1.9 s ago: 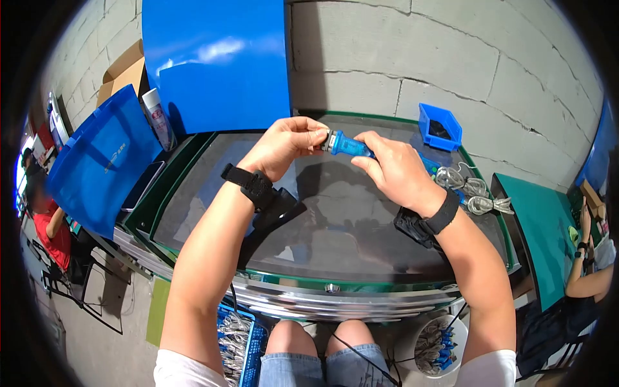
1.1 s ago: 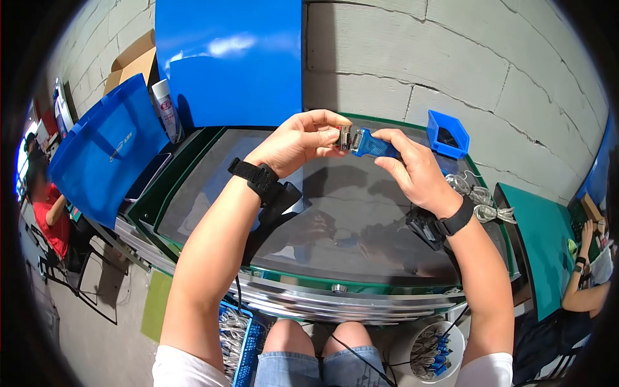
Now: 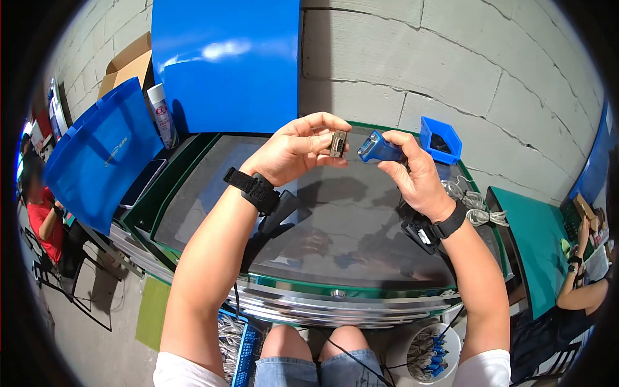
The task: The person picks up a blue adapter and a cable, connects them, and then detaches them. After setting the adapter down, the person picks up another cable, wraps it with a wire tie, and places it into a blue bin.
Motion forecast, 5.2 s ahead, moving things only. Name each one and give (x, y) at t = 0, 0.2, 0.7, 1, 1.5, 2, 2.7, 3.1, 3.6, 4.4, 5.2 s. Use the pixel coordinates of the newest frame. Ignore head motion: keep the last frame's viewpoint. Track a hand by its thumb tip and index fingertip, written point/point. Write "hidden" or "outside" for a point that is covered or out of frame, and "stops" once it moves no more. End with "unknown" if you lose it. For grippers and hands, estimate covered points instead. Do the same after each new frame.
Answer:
blue adapter with coiled silver cable: (383, 150) (387, 150) (379, 153) (376, 156) (371, 156) (375, 157) (368, 157) (379, 157) (372, 158) (368, 162) (366, 164)
small red board with green terminals: (338, 144) (338, 144) (344, 138) (343, 142) (340, 145) (346, 146) (315, 127) (315, 118) (296, 114) (286, 127) (282, 129)
left hand: (334, 134)/(347, 127) (335, 133)/(346, 127) (339, 138)/(343, 122) (345, 147)/(343, 131) (345, 150)/(340, 136) (348, 155)/(347, 138) (340, 128)/(339, 127) (335, 116)/(338, 114) (353, 136)/(358, 131) (362, 158)/(357, 146) (359, 162)/(349, 150)
right hand: (379, 165)/(383, 138) (381, 165)/(386, 139) (376, 170)/(378, 141) (375, 172)/(373, 145) (375, 171)/(373, 145) (377, 171)/(376, 145) (377, 171)/(375, 156) (383, 160)/(374, 156) (379, 152)/(368, 133) (372, 164)/(369, 149) (380, 158)/(377, 150)

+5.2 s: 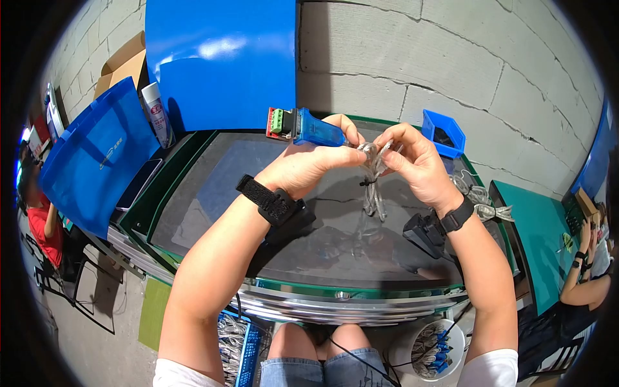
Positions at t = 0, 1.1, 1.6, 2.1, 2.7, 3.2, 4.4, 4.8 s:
blue adapter with coiled silver cable: (370, 159) (347, 151) (349, 146) (346, 143) (340, 154) (343, 157) (344, 134) (342, 141)
small red board with green terminals: (280, 123) (307, 113) (294, 95) (261, 112) (262, 115) (268, 113) (264, 156) (260, 154)
left hand: (363, 156)/(352, 144) (359, 154)/(358, 143) (363, 159)/(361, 140) (359, 166)/(359, 144) (364, 171)/(361, 158) (360, 178)/(363, 165) (368, 154)/(354, 132) (359, 175)/(352, 145)
right hand: (384, 152)/(381, 144) (386, 147)/(382, 142) (392, 144)/(384, 143) (384, 163)/(376, 146) (370, 185)/(367, 173) (372, 177)/(371, 172) (365, 184)/(366, 155) (369, 176)/(358, 161)

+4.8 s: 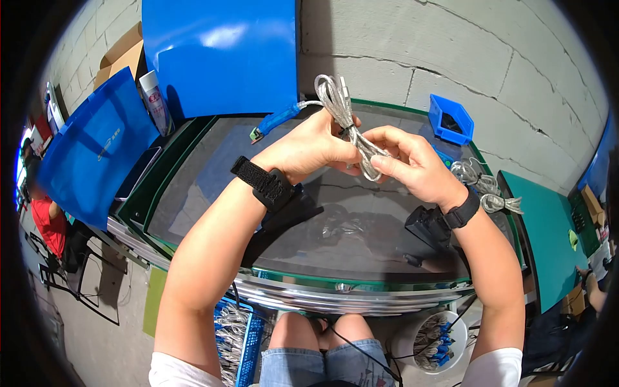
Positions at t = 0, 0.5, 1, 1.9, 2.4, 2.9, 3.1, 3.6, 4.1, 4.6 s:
blue adapter with coiled silver cable: (343, 121) (341, 120) (338, 112) (334, 112) (329, 110) (332, 110) (332, 111) (236, 100) (172, 312) (205, 314)
small red board with green terminals: (255, 135) hidden hidden (257, 126) (257, 121) (266, 116) (265, 125) (168, 282) (148, 342) hidden
left hand: (362, 158)/(355, 127) (357, 155)/(356, 126) (356, 140)/(355, 111) (366, 143)/(351, 122) (359, 140)/(344, 121) (366, 144)/(349, 121) (366, 137)/(350, 120) (271, 105)/(273, 92) (189, 311)/(177, 303) (223, 316)/(210, 317)
right hand: (373, 159)/(361, 143) (373, 154)/(361, 134) (375, 163)/(363, 127) (384, 134)/(379, 146) (383, 133)/(377, 145) (385, 135)/(378, 149) (383, 138)/(378, 149) (378, 155)/(373, 150) (371, 160)/(364, 158) (371, 158)/(366, 154)

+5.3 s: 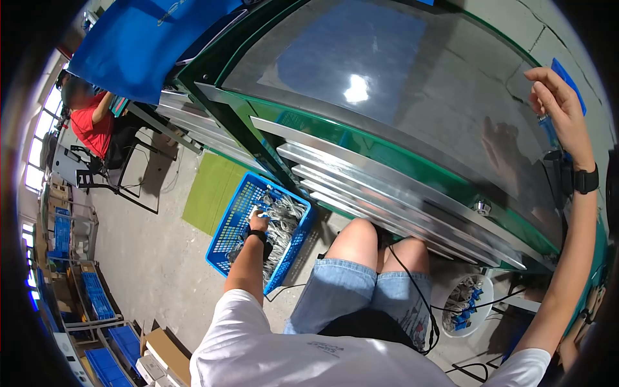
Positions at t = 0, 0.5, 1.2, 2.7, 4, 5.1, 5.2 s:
blue adapter with coiled silver cable: hidden hidden hidden hidden (589, 193) (558, 149) (554, 147)
small red board with green terminals: hidden hidden hidden hidden (573, 147) (524, 103) (524, 103)
left hand: (268, 218)/(262, 212) (285, 214)/(282, 211) (272, 189)/(268, 188) (294, 218)/(291, 216) unknown
right hand: (535, 84)/(526, 80) (537, 86)/(530, 87) (533, 89)/(526, 88) (530, 95)/(525, 94) (587, 209)/(596, 198) (558, 142)/(553, 111) (553, 159)/(552, 126)

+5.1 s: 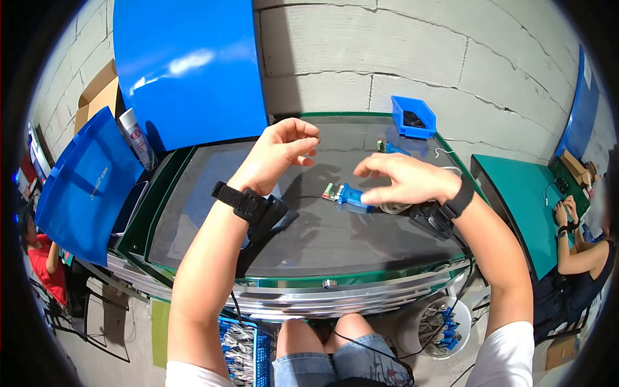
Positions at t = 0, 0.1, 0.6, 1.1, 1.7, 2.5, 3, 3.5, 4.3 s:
blue adapter with coiled silver cable: (375, 201) (373, 202) (332, 144) (336, 141) (347, 141) (340, 152) (344, 168) (344, 140) (336, 143)
small red board with green terminals: (330, 192) (330, 192) (305, 143) (304, 134) (318, 132) (322, 135) (333, 168) (315, 136) (306, 142)
left hand: (317, 138)/(317, 134) (318, 139)/(316, 136) (310, 147)/(308, 142) (307, 130)/(308, 120) (308, 131)/(316, 117) (306, 126)/(304, 126) (325, 167)/(330, 149) (321, 140)/(315, 126) (313, 138)/(311, 132)
right hand: (366, 201)/(362, 174) (377, 210)/(371, 183) (351, 145)/(348, 142) (351, 150)/(351, 130) (348, 157)/(341, 137) (344, 162)/(331, 159) (339, 183)/(333, 165) (348, 154)/(338, 127) (344, 156)/(335, 134)

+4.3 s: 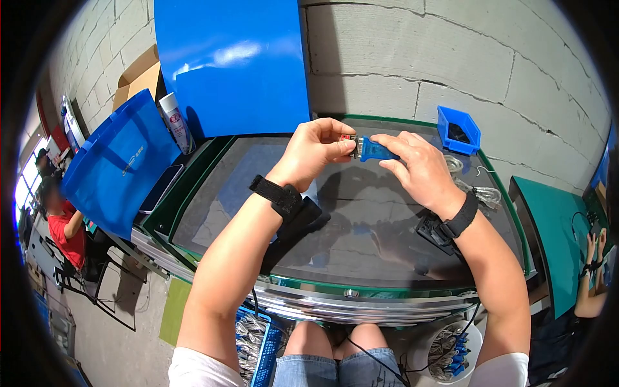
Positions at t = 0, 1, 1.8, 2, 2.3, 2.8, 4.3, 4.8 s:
blue adapter with coiled silver cable: (378, 150) (379, 147) (389, 152) (389, 152) (390, 151) (387, 151) (389, 159) (388, 165)
small red board with green terminals: (348, 145) (351, 141) (357, 141) (359, 146) (361, 144) (356, 144) (312, 106) (310, 109)
left hand: (355, 142)/(354, 135) (348, 132)/(348, 125) (352, 135)/(358, 122) (355, 136)/(362, 123) (358, 143)/(361, 127) (362, 148)/(359, 133) (324, 102)/(337, 106) (361, 138)/(362, 126)

